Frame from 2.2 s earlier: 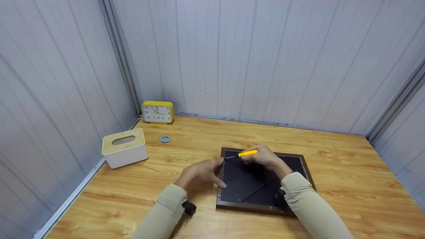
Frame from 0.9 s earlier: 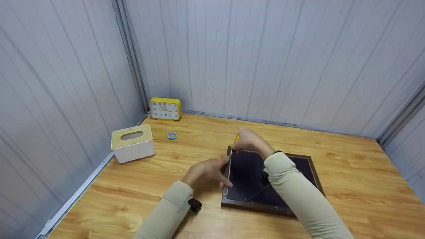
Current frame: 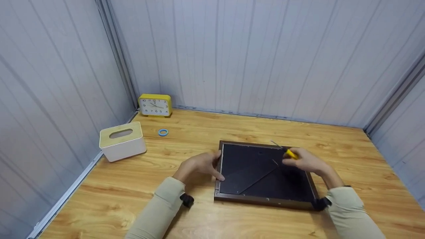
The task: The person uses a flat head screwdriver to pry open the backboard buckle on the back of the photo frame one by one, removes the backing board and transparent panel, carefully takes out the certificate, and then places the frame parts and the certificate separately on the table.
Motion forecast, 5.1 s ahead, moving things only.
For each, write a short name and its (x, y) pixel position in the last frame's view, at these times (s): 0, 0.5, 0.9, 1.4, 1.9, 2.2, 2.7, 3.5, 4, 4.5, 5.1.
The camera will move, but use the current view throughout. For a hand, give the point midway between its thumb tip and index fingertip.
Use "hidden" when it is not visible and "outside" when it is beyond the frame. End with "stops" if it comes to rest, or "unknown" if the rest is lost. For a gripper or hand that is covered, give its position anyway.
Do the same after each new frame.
yellow-handled screwdriver: (287, 151) (307, 166) (308, 164) (304, 165) (298, 173) (295, 171) (295, 159) (295, 151) (284, 154) (263, 177) (259, 183)
left hand: (222, 164) (221, 172) (217, 171) (218, 160) (217, 154) (218, 155) (227, 174) (232, 179) stops
right hand: (282, 159) (300, 168) (300, 166) (299, 171) (296, 173) (292, 176) (292, 166) (290, 156) (283, 157) (264, 179) (258, 183)

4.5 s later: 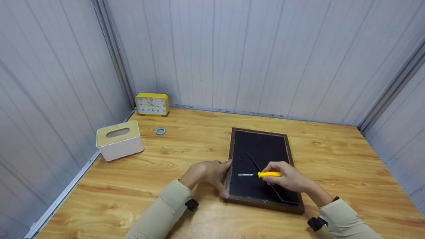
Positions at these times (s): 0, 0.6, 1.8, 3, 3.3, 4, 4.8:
yellow-handled screwdriver: (260, 175) (255, 180) (248, 175) (254, 159) (265, 139) (252, 138) (251, 138)
left hand: (229, 176) (229, 176) (229, 176) (230, 176) (229, 174) (234, 156) (235, 157)
right hand: (260, 177) (255, 181) (246, 176) (251, 159) (263, 140) (252, 139) (250, 138)

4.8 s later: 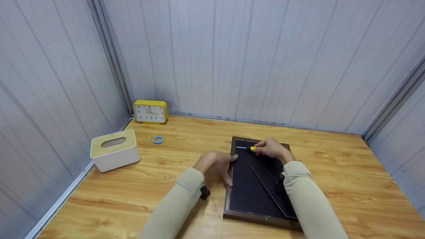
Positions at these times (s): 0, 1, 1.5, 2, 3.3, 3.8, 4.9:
yellow-handled screwdriver: (252, 148) (259, 144) (263, 141) (314, 163) (332, 196) (335, 199) (342, 204)
right hand: (251, 148) (234, 135) (262, 142) (312, 162) (328, 192) (331, 192) (277, 188)

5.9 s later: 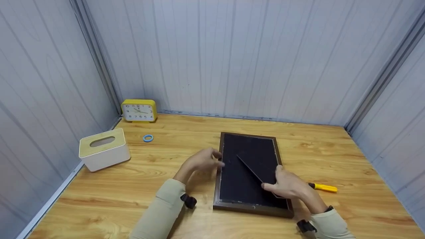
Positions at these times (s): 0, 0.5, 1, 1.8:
black backing board with stand: (251, 169) (251, 167) (251, 166) (249, 157)
right hand: (268, 174) (268, 175) (265, 176) (269, 164)

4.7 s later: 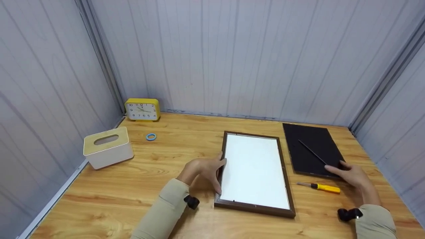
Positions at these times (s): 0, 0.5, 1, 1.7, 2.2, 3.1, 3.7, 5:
brown wooden photo frame: (253, 171) (253, 171) (253, 171) (253, 171) (253, 171) (250, 178) (249, 180) (247, 183)
paper certificate with red border: (254, 170) (254, 170) (254, 170) (254, 170) (254, 170) (250, 177) (250, 178) (247, 181)
right hand: (333, 162) (333, 167) (335, 168) (341, 159) (294, 164) (278, 179) (277, 178) (273, 187)

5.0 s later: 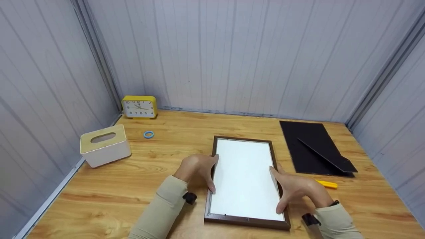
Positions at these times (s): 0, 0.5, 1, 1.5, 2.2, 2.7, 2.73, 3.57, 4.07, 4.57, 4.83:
paper certificate with red border: (245, 177) (245, 177) (244, 173) (246, 175) (248, 165) (279, 124) (278, 119) (245, 127) (241, 127) stops
left hand: (216, 171) (216, 171) (216, 171) (216, 170) (211, 172) (210, 177) (210, 177) (209, 175) (209, 178) (206, 185) (206, 186)
right hand: (270, 184) (271, 182) (265, 175) (268, 163) (275, 156) (299, 135) (297, 134) (244, 131) (246, 133) (242, 132) (242, 143)

